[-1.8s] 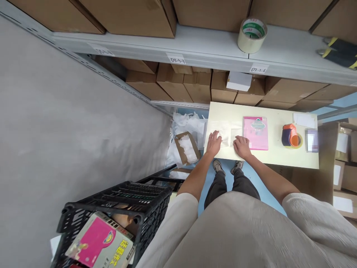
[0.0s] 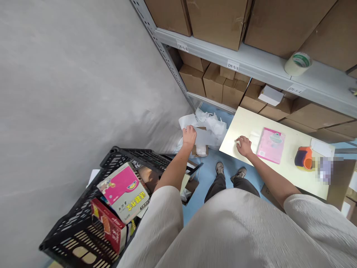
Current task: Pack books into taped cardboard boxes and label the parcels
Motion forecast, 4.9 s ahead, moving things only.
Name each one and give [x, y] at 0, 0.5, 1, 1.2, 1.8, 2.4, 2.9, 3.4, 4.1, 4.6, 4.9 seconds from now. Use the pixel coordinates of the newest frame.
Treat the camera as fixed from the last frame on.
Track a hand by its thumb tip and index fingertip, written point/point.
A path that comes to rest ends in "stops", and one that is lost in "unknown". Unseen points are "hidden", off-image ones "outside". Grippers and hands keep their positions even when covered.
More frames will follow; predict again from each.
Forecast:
translucent white backing sheet: [198, 132] [190, 131] [197, 139] [194, 140] [193, 154] stops
pink book: [271, 144] [271, 144] [271, 144] [271, 144] [285, 155] [289, 163] [298, 160] [267, 151] [252, 145] [242, 131] [244, 132]
small white paper slip: [254, 139] [254, 139] [254, 139] [254, 139] [254, 139] [254, 139] [291, 153] [285, 149] [255, 144] [246, 128] [249, 130]
left hand: [150, 134]/[152, 131] [146, 137]/[148, 135] [153, 142]/[149, 137] [155, 143]/[152, 139] [194, 138]/[198, 131] [216, 153]/[217, 145] [218, 145]/[219, 145] [202, 132]/[201, 135] [195, 148]/[197, 139] [192, 139]/[194, 132] [191, 140]/[193, 134]
right hand: [195, 145]/[193, 142] [193, 145]/[192, 141] [197, 145]/[195, 142] [197, 145]/[196, 142] [215, 150]/[213, 146] [228, 155]/[230, 151] [241, 144]/[232, 144] [217, 149]/[215, 146] [211, 146]/[214, 143] [206, 133]/[209, 130] [208, 133]/[207, 133]

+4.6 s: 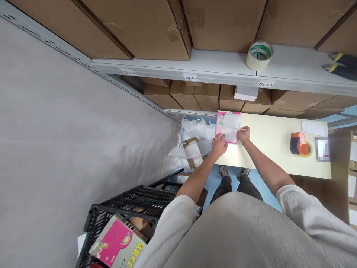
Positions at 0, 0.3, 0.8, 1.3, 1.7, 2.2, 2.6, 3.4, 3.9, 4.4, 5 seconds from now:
pink book: [228, 127] [230, 128] [244, 124] [203, 153] stops
small white paper slip: [230, 129] [232, 130] [209, 186] stops
left hand: [182, 145]/[183, 136] [182, 147]/[182, 139] [185, 153]/[183, 144] [183, 185]/[177, 174] [154, 246]/[144, 235] outside outside outside outside outside outside
right hand: [195, 133]/[197, 129] [197, 134]/[196, 133] [197, 142]/[194, 141] [188, 167]/[186, 167] [151, 227]/[149, 226] outside outside outside outside outside outside

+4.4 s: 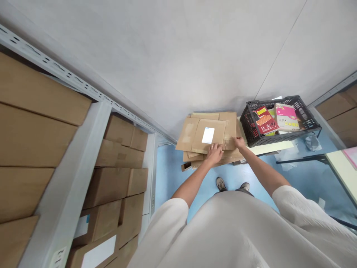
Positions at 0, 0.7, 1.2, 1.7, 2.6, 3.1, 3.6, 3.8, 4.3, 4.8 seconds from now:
cardboard box with white label: [226, 130] [243, 127] [288, 143] [322, 183] outside outside outside outside outside outside
left hand: [180, 152]/[181, 147] [183, 145]/[181, 139] [198, 124]/[194, 117] unknown
right hand: [190, 138]/[191, 139] [220, 126]/[219, 129] [267, 135]/[261, 136] unknown

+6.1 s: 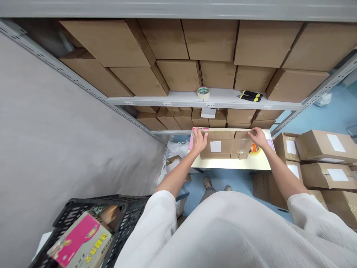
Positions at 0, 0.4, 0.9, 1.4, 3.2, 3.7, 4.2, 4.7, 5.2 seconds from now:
cardboard box with white label: [225, 144] [229, 141] [232, 143] [236, 146] [231, 150] [234, 153] [233, 156] [227, 151] [224, 153]
left hand: [164, 135]/[162, 132] [166, 136]/[163, 131] [171, 138]/[169, 133] [177, 142]/[178, 136] [177, 137]/[175, 130] [181, 139]/[179, 131] [179, 141]/[176, 134] [175, 136]/[173, 130] [175, 138]/[174, 132]
right hand: [206, 134]/[208, 133] [209, 134]/[210, 131] [209, 134]/[213, 122] [207, 137]/[209, 124] [200, 138]/[203, 134] [204, 142]/[208, 138] [202, 143]/[205, 138] [198, 136]/[201, 131] [196, 139]/[199, 134]

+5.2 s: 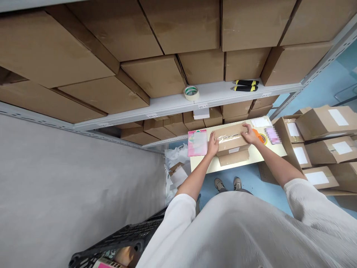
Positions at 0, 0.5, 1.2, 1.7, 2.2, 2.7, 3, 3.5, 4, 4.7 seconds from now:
cardboard box with white label: [231, 144] [235, 148] [239, 137] [243, 139] [240, 137] [240, 136] [240, 136] [240, 136] [240, 136] [237, 133]
orange and blue tape dispenser: [259, 137] [259, 137] [259, 130] [267, 118] [250, 123] [251, 124] [251, 124] [245, 123] [246, 123] [242, 120]
left hand: [176, 138]/[173, 132] [182, 144]/[179, 138] [183, 145]/[184, 140] [184, 144]/[186, 138] [185, 140]/[187, 138] [189, 132]/[192, 137] [192, 135]/[191, 137] [186, 136]/[186, 138] [172, 141]/[172, 143] [175, 141]/[174, 142]
right hand: [199, 134]/[200, 128] [204, 139]/[205, 133] [211, 143]/[214, 142] [223, 130]/[219, 131] [210, 134]/[204, 135] [211, 134]/[204, 135] [210, 134]/[204, 135] [207, 140]/[201, 132] [209, 140]/[203, 134] [208, 138]/[206, 133]

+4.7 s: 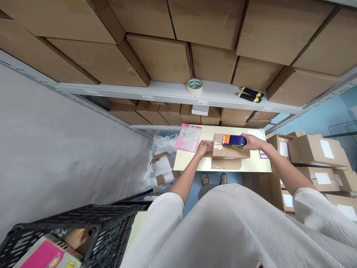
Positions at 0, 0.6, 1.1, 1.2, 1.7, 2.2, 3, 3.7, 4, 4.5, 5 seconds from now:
cardboard box with white label: [228, 152] [228, 152] [228, 154] [229, 155] [230, 153] [232, 154] [233, 153] [233, 152] [233, 154] [235, 159] [236, 159]
orange and blue tape dispenser: [235, 141] [235, 141] [234, 142] [235, 144] [242, 147] [259, 150] [256, 149] [254, 148] [252, 149] [254, 153] [252, 153]
left hand: [167, 142]/[165, 144] [171, 145]/[169, 147] [177, 147]/[176, 137] [181, 154]/[179, 138] stops
right hand: [199, 149]/[199, 143] [199, 149]/[198, 143] [197, 149]/[195, 141] [198, 150]/[195, 142] [208, 151]/[205, 145] [227, 153]/[223, 147] unknown

